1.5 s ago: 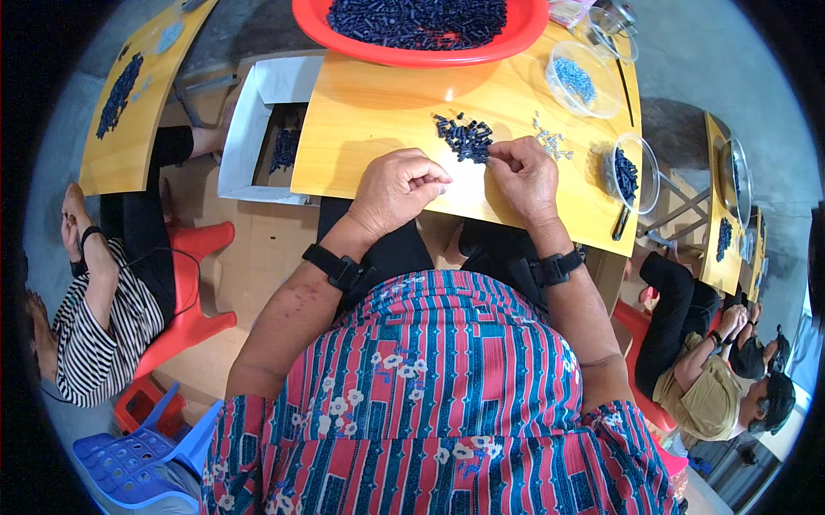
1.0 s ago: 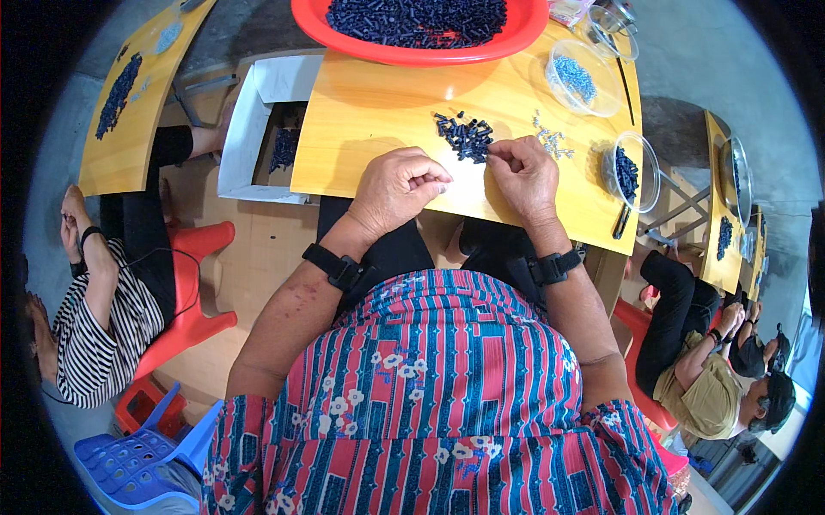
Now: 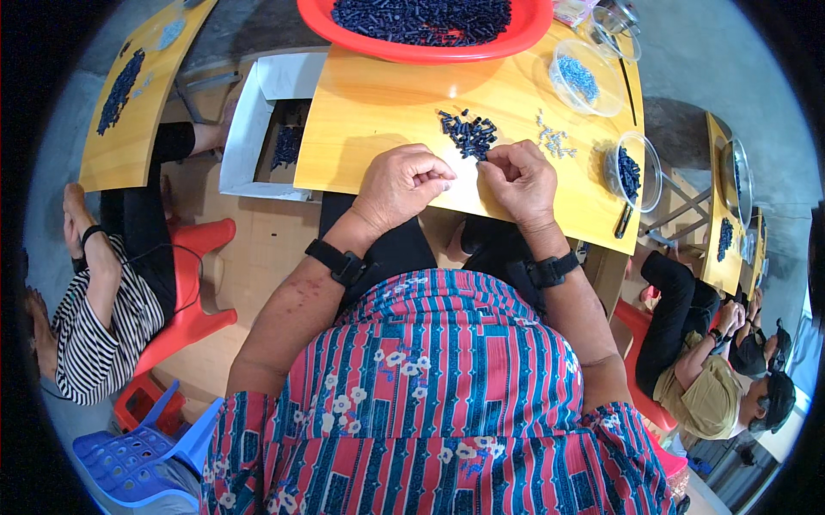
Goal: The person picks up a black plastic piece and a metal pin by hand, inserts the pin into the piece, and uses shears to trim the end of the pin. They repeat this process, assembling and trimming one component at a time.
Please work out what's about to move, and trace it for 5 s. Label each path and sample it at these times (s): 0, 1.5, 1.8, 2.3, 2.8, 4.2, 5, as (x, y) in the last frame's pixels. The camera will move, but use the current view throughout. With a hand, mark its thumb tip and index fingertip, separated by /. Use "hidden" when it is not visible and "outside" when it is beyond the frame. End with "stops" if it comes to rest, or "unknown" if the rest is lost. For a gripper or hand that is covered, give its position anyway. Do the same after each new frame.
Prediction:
right hand: (489, 165)/(492, 160) (483, 161)/(489, 157) (485, 162)/(489, 155) (489, 164)/(491, 152) (472, 169)/(474, 161) (458, 174)/(457, 164) (452, 183)/(449, 172)

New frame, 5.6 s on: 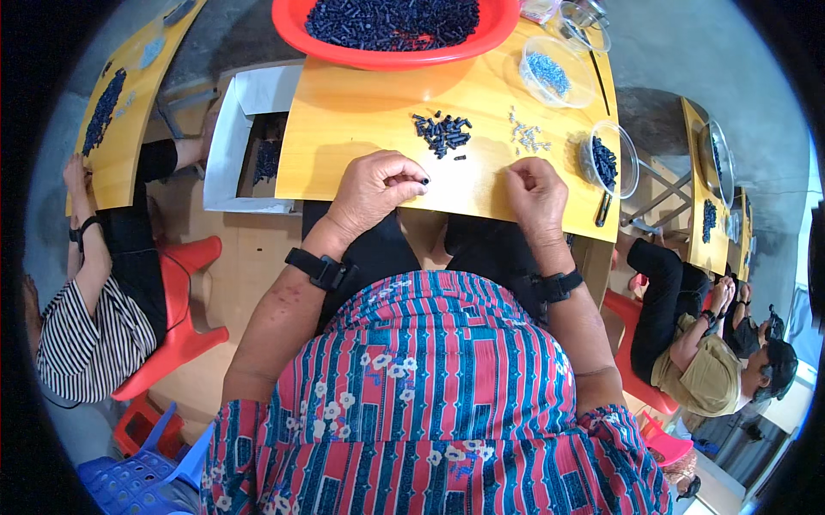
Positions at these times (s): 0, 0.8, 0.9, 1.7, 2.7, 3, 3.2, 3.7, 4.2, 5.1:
small metal pin: hidden hidden hidden hidden hidden hidden hidden (455, 160) (430, 175) hidden
right hand: (507, 174)/(510, 172) (520, 159)/(524, 163) (521, 159)/(524, 163) (525, 166)/(523, 167) (500, 137)/(491, 125) (492, 131)/(490, 132) (489, 132)/(491, 135) (473, 156)/(469, 152) (440, 176)/(436, 166) (426, 188)/(408, 175)

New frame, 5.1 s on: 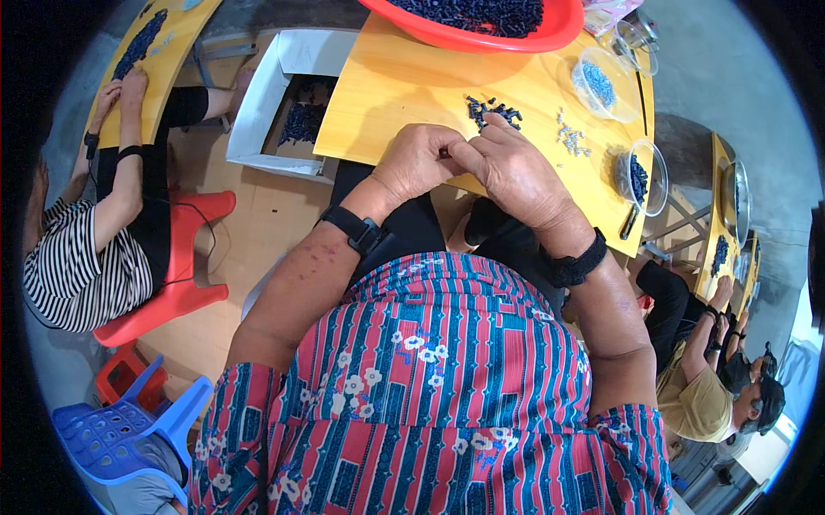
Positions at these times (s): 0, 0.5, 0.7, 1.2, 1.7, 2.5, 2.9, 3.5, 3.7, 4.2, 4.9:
black plastic sleeve: (505, 148) (505, 148) (505, 148) (505, 148) (505, 148) hidden hidden (481, 160) (481, 162) (482, 162) hidden
right hand: (475, 170)/(459, 154) (490, 159)/(486, 140) (491, 159)/(486, 149) (491, 165)/(481, 155) (510, 171)/(513, 167) (509, 167)/(507, 160) (500, 169)/(500, 166) (490, 163)/(488, 153) stops

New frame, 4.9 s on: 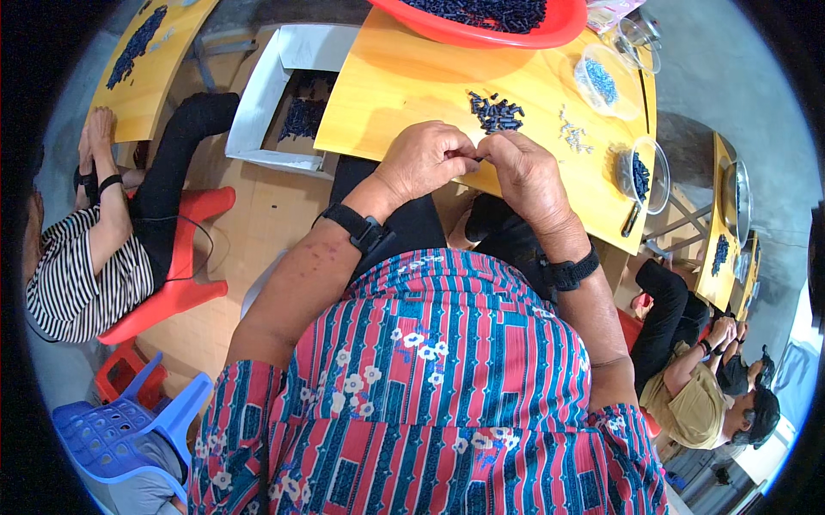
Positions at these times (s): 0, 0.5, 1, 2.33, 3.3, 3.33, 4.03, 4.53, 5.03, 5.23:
left hand: (472, 167)/(466, 159) (473, 165)/(467, 156) (471, 156)/(469, 154) (473, 173)/(472, 142) (468, 205)/(472, 180) (469, 207)/(473, 180) (473, 169)/(469, 163) (469, 163)/(465, 155) (469, 169)/(463, 165) (472, 173)/(466, 169)
right hand: (492, 160)/(487, 152) (486, 162)/(479, 153) (487, 156)/(482, 142) (430, 145)/(431, 112) (412, 225)/(411, 151) (411, 226)/(410, 154) (497, 163)/(493, 151) (487, 159)/(480, 153) (484, 166)/(479, 158) (493, 151)/(483, 130)

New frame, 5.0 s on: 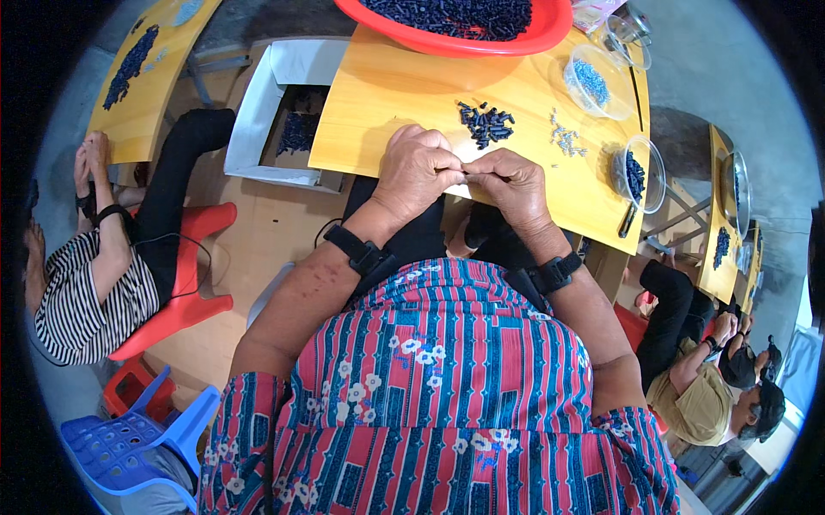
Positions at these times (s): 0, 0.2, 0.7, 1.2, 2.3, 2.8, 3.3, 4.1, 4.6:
small black plastic piece: (464, 173) (469, 175) hidden hidden (465, 163) (465, 155) (465, 156) (451, 150) (440, 154)
left hand: (459, 177)/(454, 174) (463, 181)/(457, 178) (455, 175)/(447, 148) (454, 177)/(447, 152) (460, 171)/(452, 167) (460, 163)/(451, 162) (460, 162)/(452, 163) (449, 161)/(439, 157) (436, 162)/(427, 158)
right hand: (474, 174)/(469, 166) (481, 159)/(470, 139) (386, 190)/(384, 137) (384, 207)/(386, 145) (493, 134)/(479, 121) (460, 172)/(462, 152) (463, 172)/(465, 150) (486, 170)/(484, 153) (606, 212)/(621, 216)

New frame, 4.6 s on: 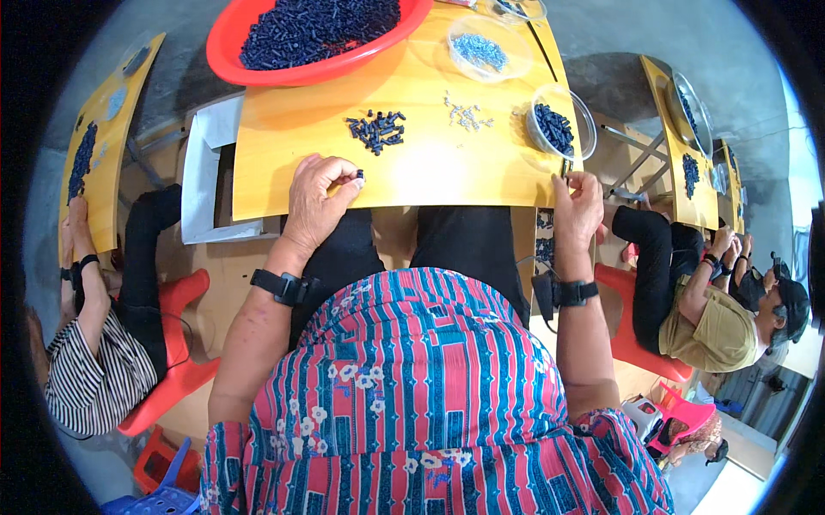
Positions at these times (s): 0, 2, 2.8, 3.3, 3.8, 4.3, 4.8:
black thread shears: (566, 170) (363, 232) (359, 241) (364, 244) (363, 246) (362, 248) (357, 252)
small black plastic piece: (360, 174) (378, 216) (365, 202) stops
left hand: (358, 184)/(349, 182) (376, 227)/(378, 227) (361, 215)/(366, 210) (359, 212)/(365, 209) (361, 212)/(364, 213) stops
right hand: (555, 178)/(572, 177) (382, 214)/(370, 208) (396, 211)/(391, 209) (397, 213)/(393, 209) (400, 221)/(397, 206) (408, 219)/(400, 207) (406, 218)/(396, 204)

